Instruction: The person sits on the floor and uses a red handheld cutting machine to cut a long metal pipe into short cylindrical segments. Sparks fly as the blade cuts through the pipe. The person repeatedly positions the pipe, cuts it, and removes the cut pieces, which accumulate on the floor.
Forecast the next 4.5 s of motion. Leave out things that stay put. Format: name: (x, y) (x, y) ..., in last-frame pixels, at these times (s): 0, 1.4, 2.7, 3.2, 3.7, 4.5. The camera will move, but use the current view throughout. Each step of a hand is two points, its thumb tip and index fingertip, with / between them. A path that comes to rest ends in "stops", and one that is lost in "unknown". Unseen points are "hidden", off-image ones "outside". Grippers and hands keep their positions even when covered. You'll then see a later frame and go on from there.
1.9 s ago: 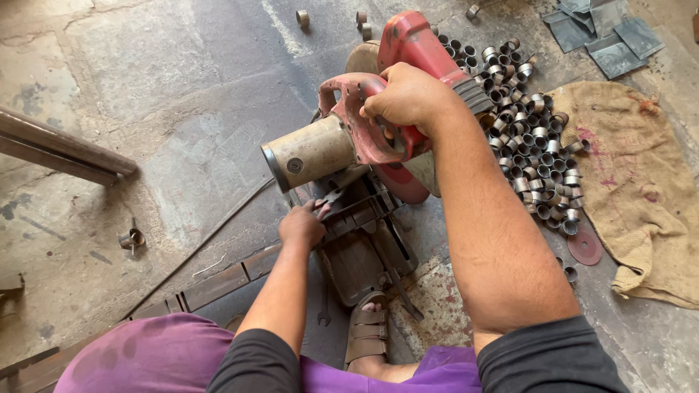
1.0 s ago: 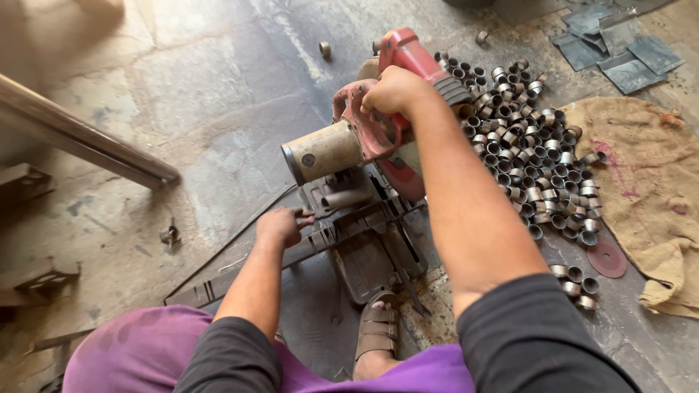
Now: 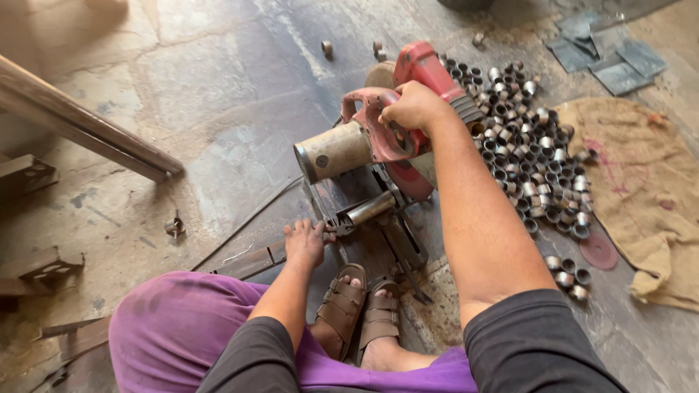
short steel pipe: (369, 209) (381, 208) (382, 208) (384, 207) stops
red-handled pliers: (334, 227) (339, 231) (342, 229) (350, 228) stops
left hand: (323, 242)/(322, 229) (326, 242)/(328, 228) (332, 243)/(334, 230) (346, 238)/(340, 234) (347, 239)/(341, 226) (355, 230)/(343, 226)
right hand: (384, 122)/(386, 112) (394, 125)/(393, 115) (395, 124)/(393, 114) (394, 125)/(391, 116) (396, 126)/(393, 116) (401, 142)/(405, 136)

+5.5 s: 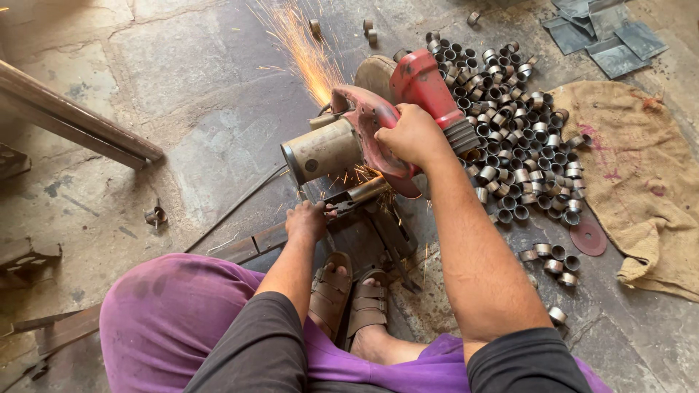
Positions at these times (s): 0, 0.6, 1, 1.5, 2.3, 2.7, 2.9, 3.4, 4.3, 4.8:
red chop saw: (377, 133) (377, 135) (377, 135) (376, 137) (379, 139) (378, 140) (379, 142) (381, 147) (383, 156) (383, 158)
right hand: (381, 135)/(389, 127) (386, 139)/(393, 129) (386, 140)/(394, 130) (387, 143)/(394, 134) (390, 148)/(397, 137) (391, 151)/(397, 140) (391, 154)/(398, 141) (394, 162)/(401, 147) (395, 176)/(404, 159) (396, 182)/(405, 164)

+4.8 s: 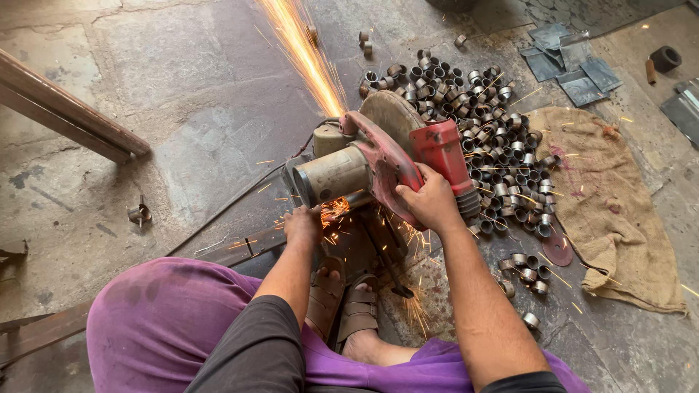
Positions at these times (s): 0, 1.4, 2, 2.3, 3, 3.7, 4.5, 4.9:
red chop saw: (386, 164) (388, 164) (381, 144) (378, 137) (379, 140) stops
short steel pipe: (356, 201) (358, 199) (361, 197) (358, 191) (375, 210) (323, 181) (381, 227) (364, 199)
red-handled pliers: (328, 214) (332, 211) (329, 215) (327, 212) (345, 225) (297, 205) (351, 225) (333, 217)
left hand: (316, 223)/(316, 215) (328, 216)/(321, 211) (331, 220)/(319, 213) (328, 222)/(317, 213) (346, 232)/(334, 227) (299, 211)/(285, 203) (351, 229)/(340, 217) (330, 224)/(320, 218)
right hand: (398, 188)/(406, 171) (402, 192)/(409, 174) (386, 143)/(390, 139) (381, 123)/(388, 117) (377, 127)/(385, 119) (379, 129)/(386, 121) stops

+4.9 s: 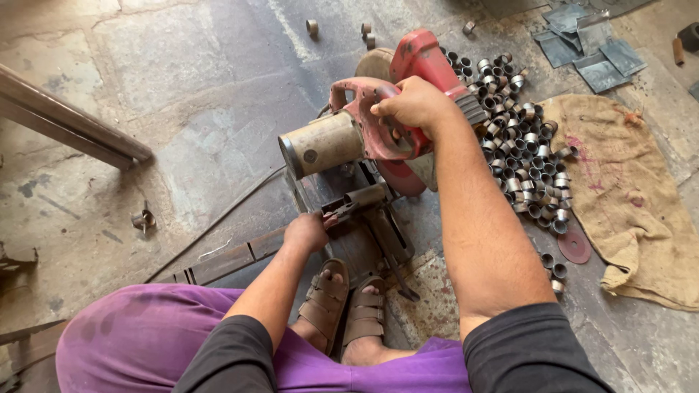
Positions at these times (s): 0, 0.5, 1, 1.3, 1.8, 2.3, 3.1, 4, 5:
red chop saw: (376, 128) (375, 126) (376, 125) (375, 126) (375, 126) (372, 124) (373, 134) (379, 142) (381, 144)
left hand: (330, 223)/(320, 218) (325, 228)/(312, 215) (312, 231)/(315, 213) (320, 233)/(319, 225) (324, 233)/(323, 222) (335, 225)/(331, 220) (343, 216)/(332, 216) stops
right hand: (374, 113)/(381, 109) (376, 114)/(384, 112) (376, 114)/(383, 107) (377, 114)/(383, 111) (377, 115)/(384, 110) (377, 114)/(383, 111) (381, 134)/(387, 131) (386, 146)/(394, 141) (389, 150)/(399, 146)

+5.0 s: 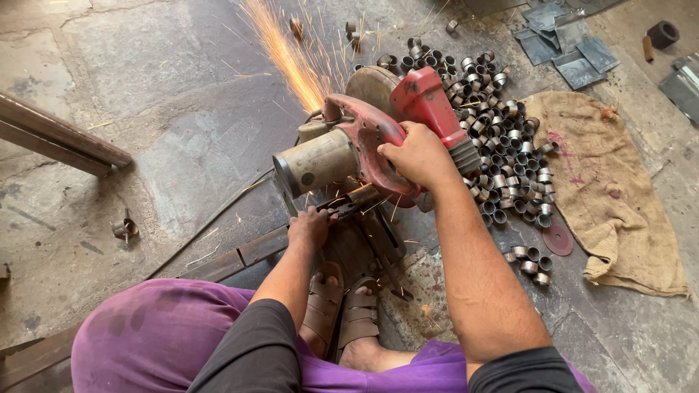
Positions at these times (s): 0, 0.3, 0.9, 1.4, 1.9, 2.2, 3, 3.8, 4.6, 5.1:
left hand: (336, 218)/(325, 215) (336, 218)/(326, 214) (332, 218)/(328, 214) (330, 220)/(326, 216) (325, 227)/(326, 217) (333, 216)/(325, 212) (322, 222)/(326, 215) (329, 218)/(323, 211) (333, 217)/(323, 208) (336, 214)/(322, 205)
right hand: (382, 151)/(392, 146) (383, 151)/(392, 147) (383, 155)/(391, 149) (384, 160)/(392, 148) (386, 164)/(396, 149) (387, 166)/(396, 152) (388, 173)/(398, 159) (390, 178)/(399, 165) stops

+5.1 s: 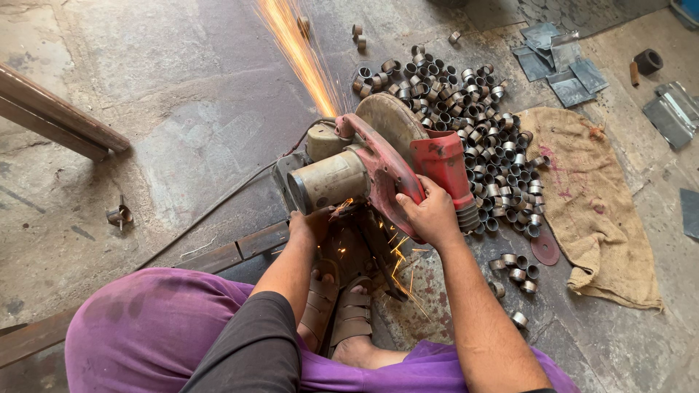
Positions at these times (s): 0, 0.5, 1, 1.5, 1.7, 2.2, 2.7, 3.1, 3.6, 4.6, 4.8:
red chop saw: (386, 168) (382, 165) (366, 117) (362, 116) (362, 119) (363, 122) (367, 135) (369, 137) (371, 137) stops
red-handled pliers: (333, 213) (333, 206) (333, 201) (339, 199) stops
left hand: (335, 218)/(321, 207) (327, 215)/(322, 206) (331, 207)/(320, 200) (341, 202)/(330, 205) stops
right hand: (399, 196)/(406, 181) (395, 191)/(404, 175) (370, 98)/(382, 98) (367, 97)/(375, 101) (368, 102)/(379, 106) (370, 109)/(379, 113) (376, 135)/(386, 133) (378, 140)/(388, 138) (380, 141)/(390, 138) (383, 151)/(394, 136) (384, 152)/(394, 138)

